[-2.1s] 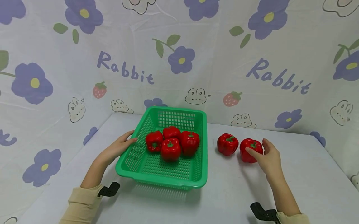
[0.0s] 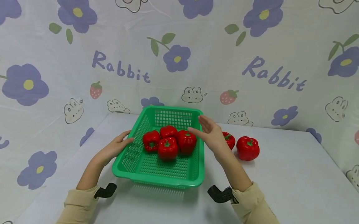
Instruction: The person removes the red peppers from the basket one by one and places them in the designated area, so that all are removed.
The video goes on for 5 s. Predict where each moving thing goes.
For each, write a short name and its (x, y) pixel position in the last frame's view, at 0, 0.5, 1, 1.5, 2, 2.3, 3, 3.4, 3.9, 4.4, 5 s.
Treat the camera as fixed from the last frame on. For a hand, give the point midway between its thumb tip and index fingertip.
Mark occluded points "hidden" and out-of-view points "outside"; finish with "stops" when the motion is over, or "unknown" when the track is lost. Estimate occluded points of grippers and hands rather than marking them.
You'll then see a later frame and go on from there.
red bell pepper: (168, 149) (168, 149) (168, 149) (168, 149) (167, 148) (162, 156) (161, 154) (164, 148) (175, 140) (192, 131) (217, 127)
right hand: (197, 121) (184, 126) (178, 130) (173, 132) (170, 138) (168, 145) (169, 143) (172, 138) (184, 131) (200, 125) (224, 120)

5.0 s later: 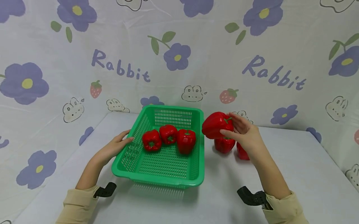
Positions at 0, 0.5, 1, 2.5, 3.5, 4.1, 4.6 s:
red bell pepper: (217, 126) (240, 125) (263, 132) (279, 156) (277, 157) (274, 158) (274, 158)
right hand: (225, 119) (247, 120) (268, 126) (281, 145) (279, 144) (278, 144) (281, 141)

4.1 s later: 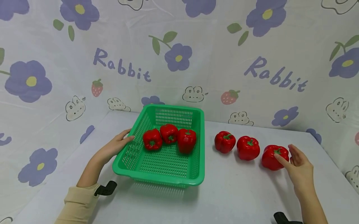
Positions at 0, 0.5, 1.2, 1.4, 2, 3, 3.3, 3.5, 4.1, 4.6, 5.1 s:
right hand: (279, 145) (281, 141) (271, 130) (265, 127) (244, 120) (205, 118) (196, 122) (192, 123) (187, 126) (187, 129) (184, 131)

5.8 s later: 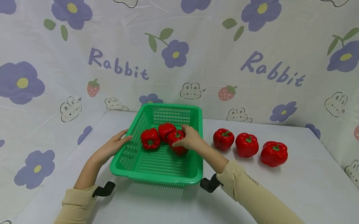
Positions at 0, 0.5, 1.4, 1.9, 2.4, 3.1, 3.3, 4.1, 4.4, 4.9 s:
red bell pepper: (178, 142) (177, 142) (175, 143) (173, 141) (175, 137) (192, 128) (199, 128) (216, 134) (219, 139) (220, 148)
right hand: (181, 132) (181, 132) (178, 136) (178, 133) (182, 129) (199, 123) (206, 122) (223, 127) (224, 132) (225, 141)

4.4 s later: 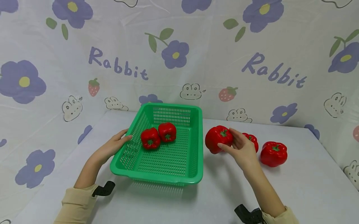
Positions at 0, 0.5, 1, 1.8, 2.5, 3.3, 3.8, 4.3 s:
red bell pepper: (219, 139) (220, 149) (221, 154) (222, 155) stops
right hand: (224, 133) (225, 141) (226, 145) (225, 147) (223, 141) (216, 130) (207, 123) (200, 117)

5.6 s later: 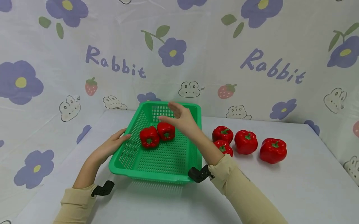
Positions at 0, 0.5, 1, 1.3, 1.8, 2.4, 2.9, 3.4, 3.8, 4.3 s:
red bell pepper: (165, 131) (165, 131) (165, 131) (165, 131) (165, 131) (166, 133) (166, 132) (166, 131) (165, 125) (167, 120)
right hand: (169, 109) (162, 115) (157, 121) (160, 119) (167, 120) (172, 126) (175, 131) (173, 128) (171, 122) (174, 118)

